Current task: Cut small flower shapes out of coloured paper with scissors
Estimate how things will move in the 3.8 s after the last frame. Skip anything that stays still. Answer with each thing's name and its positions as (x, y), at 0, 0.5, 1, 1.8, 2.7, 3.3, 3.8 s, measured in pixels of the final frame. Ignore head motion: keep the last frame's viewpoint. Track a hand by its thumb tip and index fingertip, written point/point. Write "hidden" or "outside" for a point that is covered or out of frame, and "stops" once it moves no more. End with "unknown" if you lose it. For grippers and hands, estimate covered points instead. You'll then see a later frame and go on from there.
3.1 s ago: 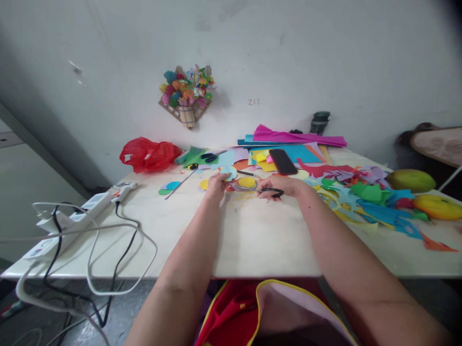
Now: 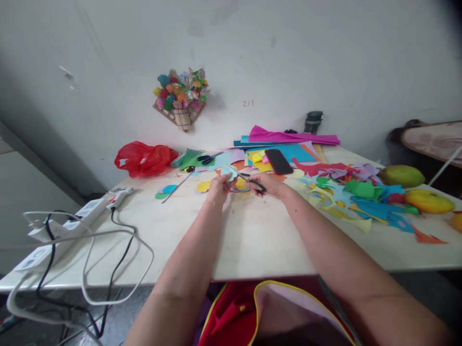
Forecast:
black-handled scissors: (251, 182) (250, 183) (250, 182) (252, 182) (247, 179) (243, 179) (243, 177)
right hand: (243, 187)/(248, 188) (243, 188)/(248, 188) (242, 188)/(246, 187) (244, 186)/(249, 188) (239, 180)/(246, 185) (237, 177)/(242, 185) (238, 176)/(241, 184)

